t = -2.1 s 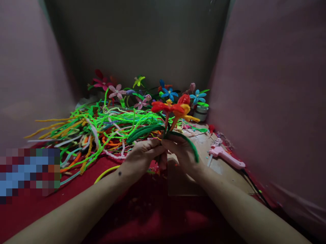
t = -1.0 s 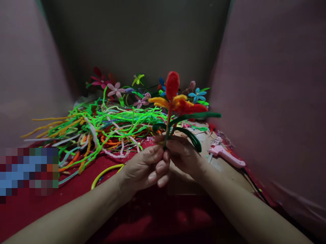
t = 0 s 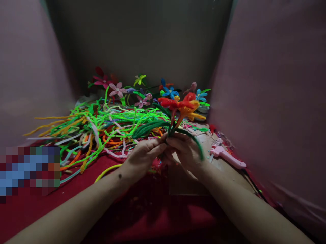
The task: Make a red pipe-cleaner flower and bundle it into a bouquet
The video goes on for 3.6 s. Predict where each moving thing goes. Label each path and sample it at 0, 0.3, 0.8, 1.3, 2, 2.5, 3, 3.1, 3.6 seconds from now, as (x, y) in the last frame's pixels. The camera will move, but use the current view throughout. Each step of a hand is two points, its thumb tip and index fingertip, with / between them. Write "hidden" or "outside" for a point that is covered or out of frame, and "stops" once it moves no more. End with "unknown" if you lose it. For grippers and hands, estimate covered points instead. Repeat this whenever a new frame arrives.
red and orange pipe-cleaner bouquet with green leaves: (174, 119) (169, 114) (177, 120) (173, 117) (173, 118) (171, 121) (169, 120) (171, 119) (173, 119)
left hand: (170, 149)/(173, 156) (165, 142)/(164, 151) (166, 144)/(166, 149) (164, 140)/(164, 147) (166, 146)/(166, 148) (166, 143)/(165, 151) (167, 144)/(168, 155) (167, 142)/(167, 152) (165, 146)/(166, 153)
right hand: (167, 140)/(164, 145) (160, 134)/(157, 139) (163, 138)/(162, 143) (166, 136)/(164, 146) (166, 137)/(161, 136) (166, 135)/(160, 138) (163, 139)/(160, 144) (163, 140)/(163, 144) (167, 141)/(160, 140)

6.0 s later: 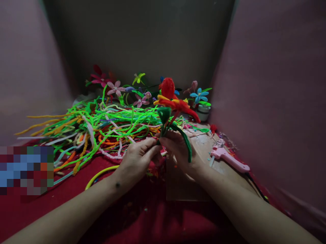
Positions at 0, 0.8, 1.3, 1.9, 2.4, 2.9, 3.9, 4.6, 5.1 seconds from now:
red and orange pipe-cleaner bouquet with green leaves: (172, 115) (175, 119) (175, 117) (182, 115) (173, 117) (175, 116) (172, 114) (175, 114) (178, 112)

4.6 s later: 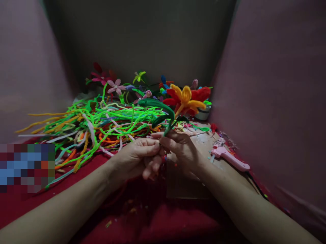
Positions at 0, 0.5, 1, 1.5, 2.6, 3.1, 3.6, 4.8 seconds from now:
red and orange pipe-cleaner bouquet with green leaves: (176, 112) (178, 110) (184, 117) (180, 115) (178, 134) (177, 134) (178, 134) (180, 131)
scissors with red and yellow handles: (101, 171) (101, 171) (101, 171) (101, 171) (101, 171) hidden hidden (145, 174)
left hand: (162, 147)/(163, 159) (165, 149)/(166, 156) (165, 149)/(164, 157) (158, 139)/(161, 149) (145, 139)/(142, 145) unknown
right hand: (159, 140)/(152, 140) (159, 139)/(155, 144) (159, 140)/(157, 153) (161, 143)/(159, 147) (165, 154)/(165, 153) (166, 154)/(165, 153) (167, 154)/(167, 150) (172, 149)/(170, 153)

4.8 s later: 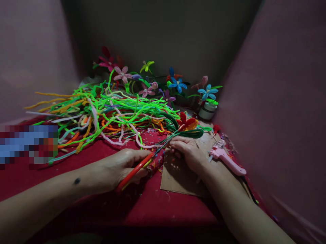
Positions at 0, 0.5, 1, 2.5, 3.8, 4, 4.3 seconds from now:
red and orange pipe-cleaner bouquet with green leaves: (182, 128) (180, 129) (180, 130) (179, 134) (184, 121) (178, 114) (175, 108)
scissors with red and yellow handles: (143, 165) (121, 160) hidden (112, 147) stops
yellow tape roll with perforated white core: hidden hidden hidden (176, 156) (186, 176) stops
left hand: (154, 171)/(155, 173) (129, 166)/(136, 158) (156, 144)/(158, 143) (168, 159)/(160, 160) (173, 154)/(164, 162) (164, 141)/(161, 154) (159, 140)/(158, 147)
right hand: (172, 144)/(169, 148) (172, 146)/(167, 149) (173, 147)/(166, 149) (169, 159)/(170, 151) (172, 141)/(179, 149) (164, 138)/(175, 144) (158, 130)/(164, 138)

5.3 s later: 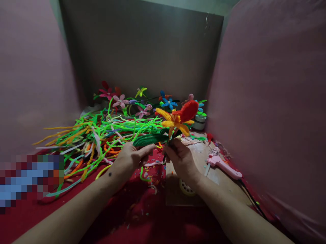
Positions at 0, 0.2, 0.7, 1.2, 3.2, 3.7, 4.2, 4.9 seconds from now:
red and orange pipe-cleaner bouquet with green leaves: (172, 127) (171, 127) (156, 140) (155, 139) (164, 142) (165, 141) (167, 136) (165, 139)
left hand: (155, 147)/(152, 152) (146, 138)/(145, 140) (160, 144)/(161, 138) (162, 145)/(156, 141) (160, 142)/(159, 141) (158, 143)/(158, 147) (158, 142)/(158, 140) (150, 140)/(152, 134)
right hand: (165, 147)/(167, 152) (166, 147)/(168, 153) (163, 155)/(162, 157) (162, 156)/(159, 160) (161, 159)/(163, 162) unknown

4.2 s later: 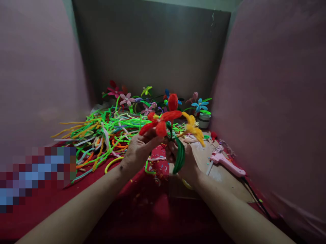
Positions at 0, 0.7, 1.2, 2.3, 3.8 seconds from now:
red and orange pipe-cleaner bouquet with green leaves: (171, 131) (169, 134) (174, 133) (163, 138) (173, 126)
left hand: (162, 136)/(162, 134) (154, 135)/(157, 129) (156, 141)/(161, 137) unknown

